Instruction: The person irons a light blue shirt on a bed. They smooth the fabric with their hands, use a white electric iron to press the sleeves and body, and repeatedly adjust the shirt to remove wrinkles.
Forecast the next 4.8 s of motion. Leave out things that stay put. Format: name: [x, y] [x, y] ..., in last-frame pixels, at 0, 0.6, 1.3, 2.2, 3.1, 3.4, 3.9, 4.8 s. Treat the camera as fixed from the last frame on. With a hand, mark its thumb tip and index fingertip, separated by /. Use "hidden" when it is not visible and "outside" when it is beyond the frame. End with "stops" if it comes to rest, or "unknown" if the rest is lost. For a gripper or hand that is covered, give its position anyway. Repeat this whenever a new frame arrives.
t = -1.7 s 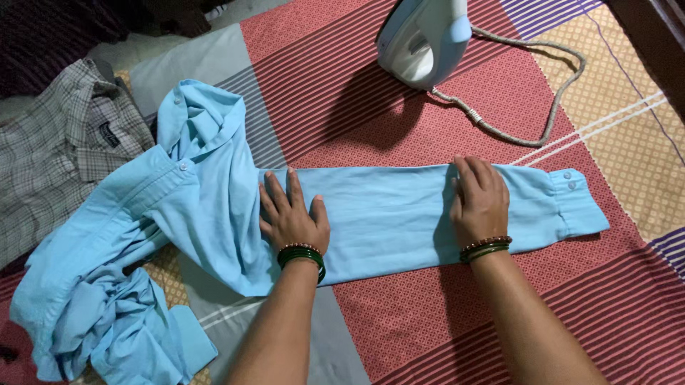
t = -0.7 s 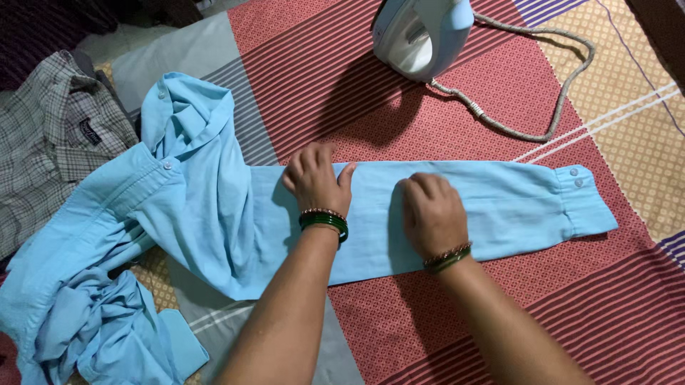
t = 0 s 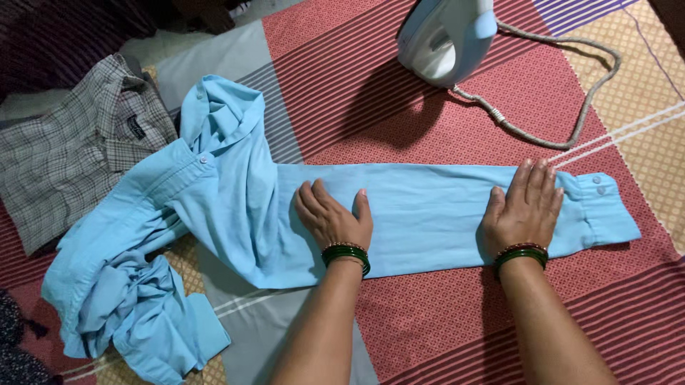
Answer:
left hand: [363, 190]/[314, 176] [356, 180]/[301, 154] [384, 207]/[354, 167] [365, 216]/[336, 181] [316, 249]/[280, 220] [316, 252]/[283, 220] [316, 254]/[282, 222] [313, 253]/[288, 223]
right hand: [496, 189]/[530, 161] [497, 189]/[531, 159] [416, 203]/[438, 170] [509, 190]/[566, 164] [426, 202]/[444, 166] [323, 193]/[316, 180] [276, 168]/[271, 160] [245, 155]/[243, 152]

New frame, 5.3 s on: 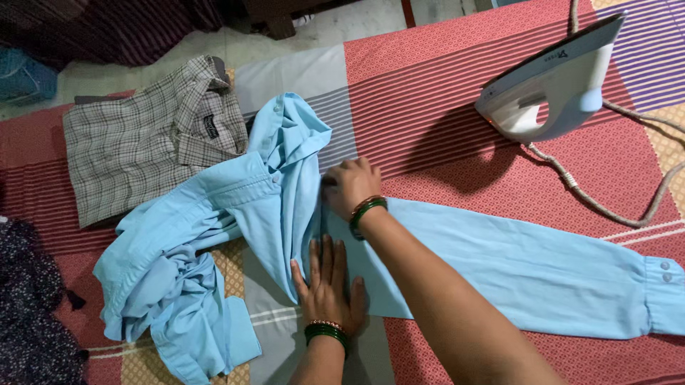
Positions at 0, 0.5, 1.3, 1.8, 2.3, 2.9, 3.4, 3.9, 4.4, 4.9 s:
white and blue electric iron: [550, 88] [550, 88] [550, 88] [550, 88] [550, 88] [502, 236] [593, 286] [586, 256] [577, 244] [554, 238]
left hand: [358, 276]/[334, 239] [358, 278]/[332, 239] [375, 215]/[349, 177] [370, 213]/[345, 178] [366, 211]/[346, 181] [363, 214]/[347, 181] stops
right hand: [334, 186]/[328, 175] [343, 232]/[341, 213] [494, 243]/[539, 214] [566, 234]/[589, 209] [529, 156]/[577, 126] [493, 247]/[505, 205] [569, 290]/[588, 253] [582, 268]/[574, 226] [566, 261]/[566, 217] [546, 249]/[549, 211]

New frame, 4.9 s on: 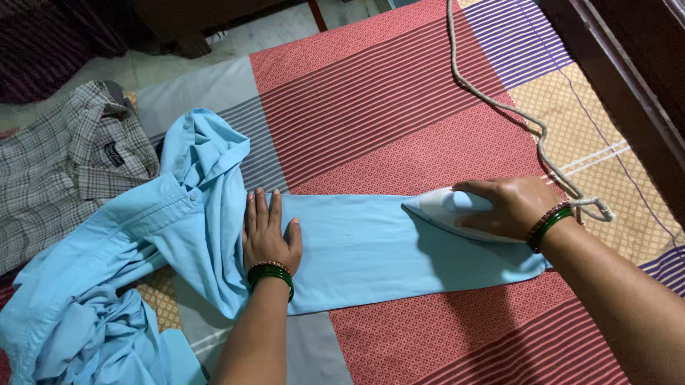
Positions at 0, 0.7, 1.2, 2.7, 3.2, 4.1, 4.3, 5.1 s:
white and blue electric iron: [462, 212] [411, 209] [368, 206] [345, 217] [363, 249] [351, 257] [343, 254] [297, 224]
left hand: [294, 219]/[275, 190] [292, 220]/[272, 190] [290, 220]/[270, 190] [287, 218]/[270, 191] [287, 217]/[267, 191] [265, 220]/[249, 191] [256, 227]/[242, 191] [253, 222]/[238, 192]
right hand: [459, 223]/[457, 190] [406, 221]/[403, 185] [356, 217]/[354, 182] [327, 226]/[341, 193] [345, 259]/[359, 228] [331, 268]/[345, 233] [320, 265]/[334, 233] [272, 234]/[293, 207]

